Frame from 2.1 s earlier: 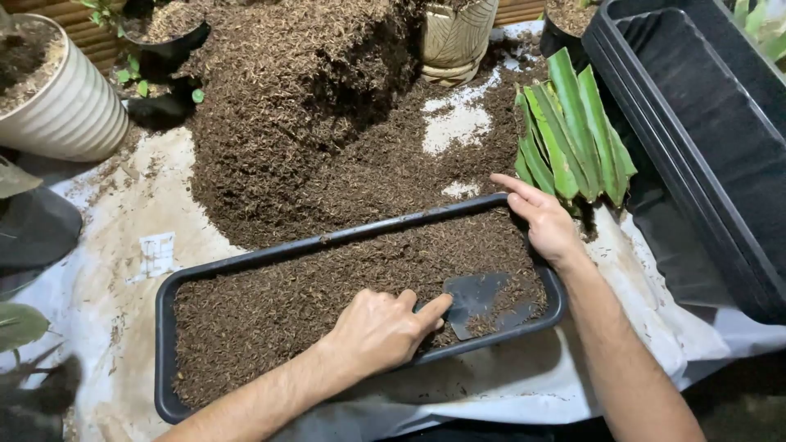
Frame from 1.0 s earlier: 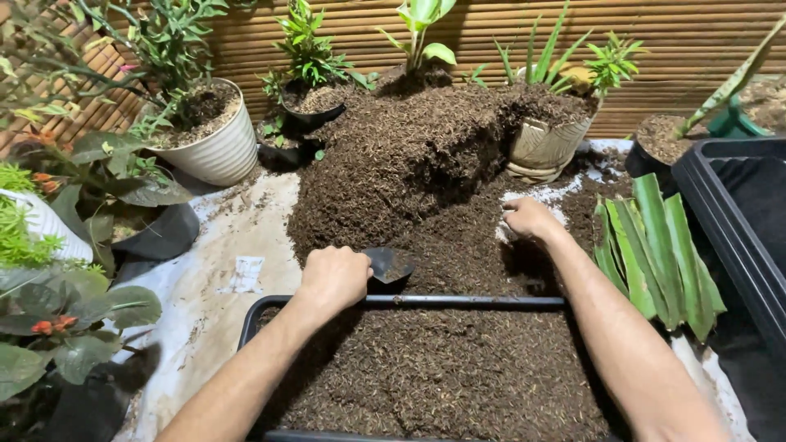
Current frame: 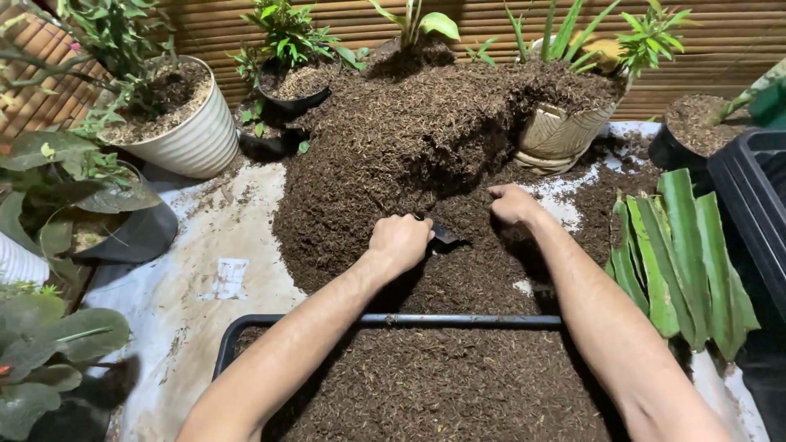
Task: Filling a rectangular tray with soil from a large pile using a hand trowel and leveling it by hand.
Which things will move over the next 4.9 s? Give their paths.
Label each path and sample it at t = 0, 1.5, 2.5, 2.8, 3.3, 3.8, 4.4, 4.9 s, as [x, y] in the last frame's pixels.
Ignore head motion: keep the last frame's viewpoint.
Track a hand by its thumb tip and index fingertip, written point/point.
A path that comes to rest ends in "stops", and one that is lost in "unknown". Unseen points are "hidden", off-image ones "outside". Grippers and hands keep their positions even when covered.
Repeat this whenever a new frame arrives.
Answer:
black hand trowel: [438, 237] [511, 377] [514, 334] [526, 350] [541, 414] outside [550, 411] outside
left hand: [429, 233]/[426, 233] [486, 380]/[479, 369] [468, 348]/[476, 312] [480, 361]/[492, 331] [450, 406]/[496, 378] outside/[512, 431] [476, 408]/[510, 375] outside/[516, 422]
right hand: [493, 208]/[484, 195] [625, 373]/[605, 333] [657, 371]/[643, 338] [654, 369]/[644, 336] [662, 368]/[654, 332] [667, 368]/[656, 335] [679, 366]/[673, 333] [678, 367]/[673, 333]

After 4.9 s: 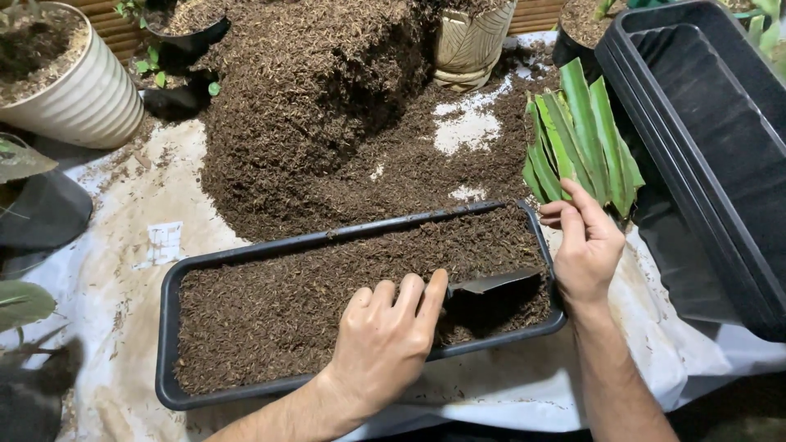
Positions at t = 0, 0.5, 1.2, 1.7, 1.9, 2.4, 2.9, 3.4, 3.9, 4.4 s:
black hand trowel: [475, 285] [482, 308] [477, 281] [470, 260] [471, 257] [473, 307] [431, 284] [426, 252] [419, 240] [451, 253]
left hand: [413, 300]/[438, 268] [419, 325]/[447, 288] [407, 299]/[440, 263] [403, 276]/[434, 241] [397, 279]/[434, 240] [398, 326]/[435, 284] [379, 295]/[390, 272] [383, 265]/[385, 240] [380, 265]/[379, 236] [406, 277]/[424, 234]

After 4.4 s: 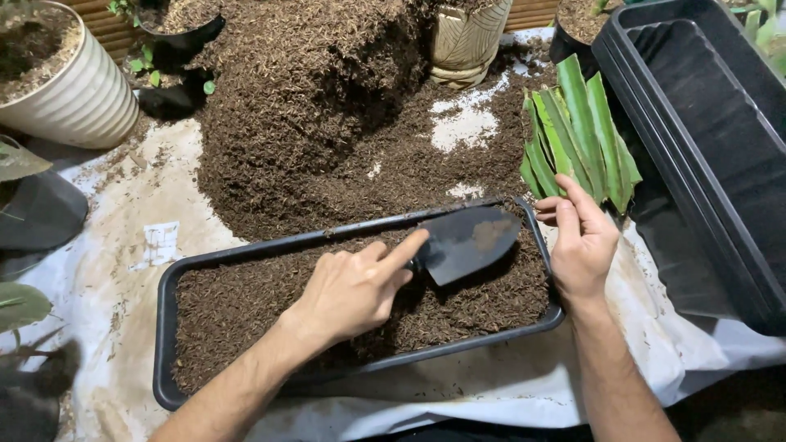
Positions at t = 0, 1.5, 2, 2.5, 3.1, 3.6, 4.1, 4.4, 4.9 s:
black hand trowel: [452, 249] [461, 260] [472, 288] [475, 302] [462, 303] [465, 282] [457, 288] [461, 266] [453, 268]
left hand: [407, 274]/[425, 231] [420, 279]/[440, 257] [428, 300]/[449, 282] [434, 314]/[454, 293] [420, 317]/[443, 293] [424, 296]/[444, 275] [417, 301]/[438, 279] [423, 282]/[439, 261] [416, 284]/[430, 264]
right hand: [565, 200]/[558, 174] [565, 200]/[556, 173] [566, 200]/[557, 173] [564, 200]/[555, 173] [561, 201]/[554, 174] [560, 198]/[551, 171] [548, 202]/[541, 177] stops

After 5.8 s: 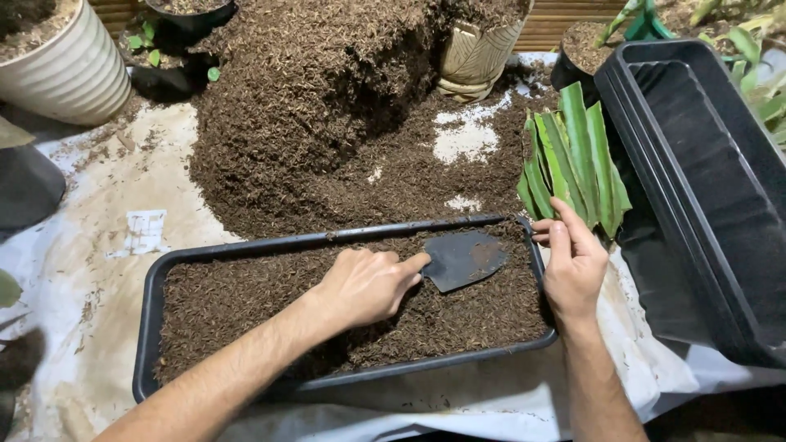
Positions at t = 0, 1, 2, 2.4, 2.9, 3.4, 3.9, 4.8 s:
black hand trowel: [450, 262] [450, 260] [449, 259] [457, 269] [458, 270] [458, 281] [465, 287] [473, 311]
left hand: [413, 276]/[426, 257] [415, 275]/[423, 258] [413, 276]/[420, 258] [420, 286]/[434, 263] [420, 284]/[435, 260] [418, 294]/[435, 268] [425, 296]/[445, 275] [430, 320]/[453, 296]

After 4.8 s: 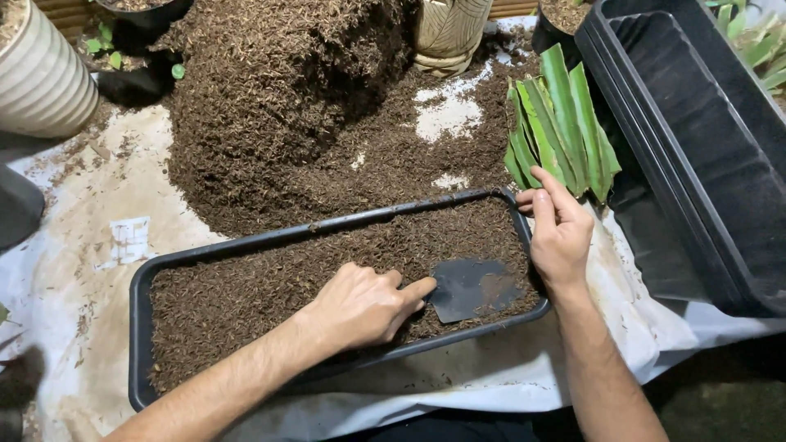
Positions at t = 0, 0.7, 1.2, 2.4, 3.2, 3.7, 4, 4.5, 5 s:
black hand trowel: [461, 291] [464, 296] [445, 301] [330, 194] [355, 142] [356, 130] [369, 176] [371, 282] [349, 249]
left hand: [417, 303]/[440, 277] [424, 308]/[444, 283] [401, 317]/[426, 284] [308, 205]/[303, 206] [348, 148]/[348, 152] [338, 144]/[334, 149] [338, 193]/[338, 188] [336, 308]/[349, 279] [317, 282]/[325, 256]
right hand: [541, 191]/[532, 167] [543, 191]/[534, 165] [514, 194]/[513, 165] [454, 125]/[451, 126] [413, 118]/[401, 110] [416, 109]/[396, 93] [449, 136]/[432, 114] [472, 264]/[442, 231] [466, 249]/[425, 224]

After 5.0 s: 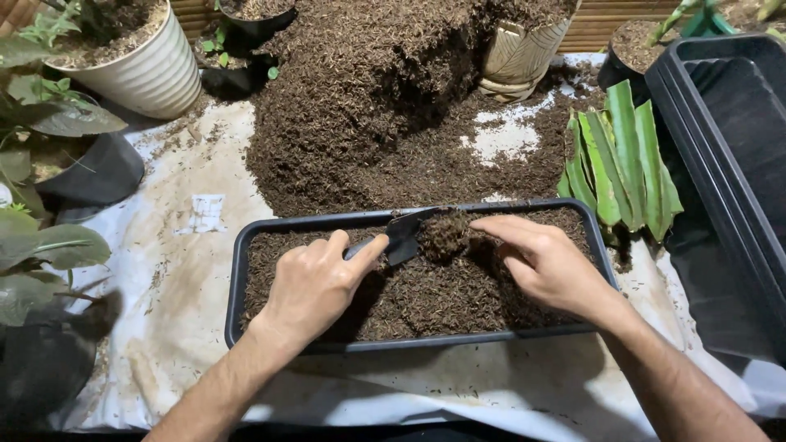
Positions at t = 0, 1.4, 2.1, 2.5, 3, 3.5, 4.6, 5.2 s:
black hand trowel: [403, 237] [424, 252] [440, 282] [429, 288] [432, 298] [420, 290] [419, 256] [418, 235]
left hand: [370, 263]/[381, 240] [351, 253]/[393, 247] [366, 295]/[411, 279] [349, 295]/[399, 285] [367, 313]/[402, 297] [350, 308]/[392, 288] [357, 266]/[391, 248] [357, 249]/[387, 228]
right hand: [514, 253]/[478, 224] [578, 215]/[573, 191] [581, 217]/[575, 191] stops

